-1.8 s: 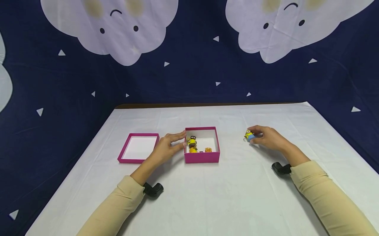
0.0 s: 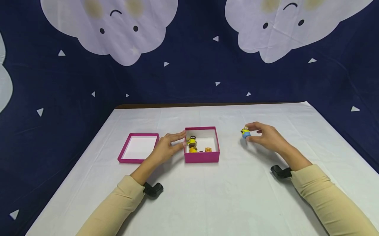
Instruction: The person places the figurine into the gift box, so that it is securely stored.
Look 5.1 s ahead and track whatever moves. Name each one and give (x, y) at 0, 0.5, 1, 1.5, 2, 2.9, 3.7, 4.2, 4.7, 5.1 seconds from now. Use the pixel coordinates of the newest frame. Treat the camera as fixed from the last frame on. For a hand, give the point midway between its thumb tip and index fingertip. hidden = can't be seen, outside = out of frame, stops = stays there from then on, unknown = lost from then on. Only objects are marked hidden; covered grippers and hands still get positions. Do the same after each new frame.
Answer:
yellow minion figurine in blue overalls: (246, 132) (234, 132) (220, 131) (211, 132) (207, 133) (206, 139) stops
right hand: (246, 132) (235, 131) (220, 131) (211, 132) (207, 133) (207, 138) (206, 140) (206, 140) (206, 139) (209, 136)

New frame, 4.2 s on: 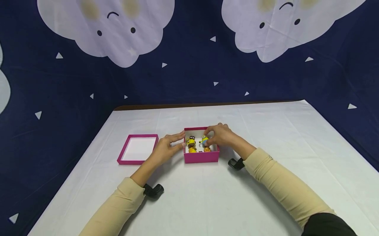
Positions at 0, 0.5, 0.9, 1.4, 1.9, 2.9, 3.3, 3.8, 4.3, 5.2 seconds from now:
left hand: (185, 139) (186, 139) (186, 140) (184, 138) (177, 142) (146, 141) (134, 142) (124, 143) (121, 146) (121, 152)
right hand: (205, 140) (205, 139) (208, 136) (211, 134) (202, 140) (170, 148) (161, 148) (154, 148) (154, 150) (154, 153)

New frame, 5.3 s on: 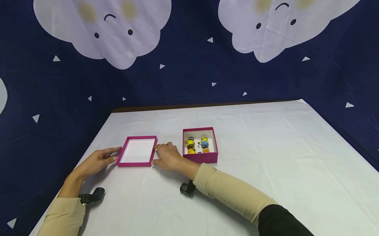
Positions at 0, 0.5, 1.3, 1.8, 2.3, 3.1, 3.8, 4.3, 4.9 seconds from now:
pink gift box lid: (137, 151) (137, 151) (135, 148) (134, 141) (145, 135) (163, 128) (172, 124) (177, 122) (186, 125)
left hand: (120, 155) (121, 156) (116, 152) (115, 147) (126, 140) (143, 134) (153, 131) (159, 130) (167, 131)
right hand: (153, 155) (153, 155) (151, 152) (152, 146) (165, 140) (183, 132) (191, 129) (197, 125) (207, 124)

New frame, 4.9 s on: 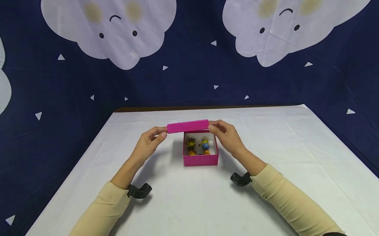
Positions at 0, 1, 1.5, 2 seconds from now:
pink gift box lid: (188, 127) (198, 135) (200, 138) (201, 141)
left hand: (169, 132) (180, 141) (183, 145) (183, 148)
right hand: (208, 126) (216, 140) (218, 145) (218, 147)

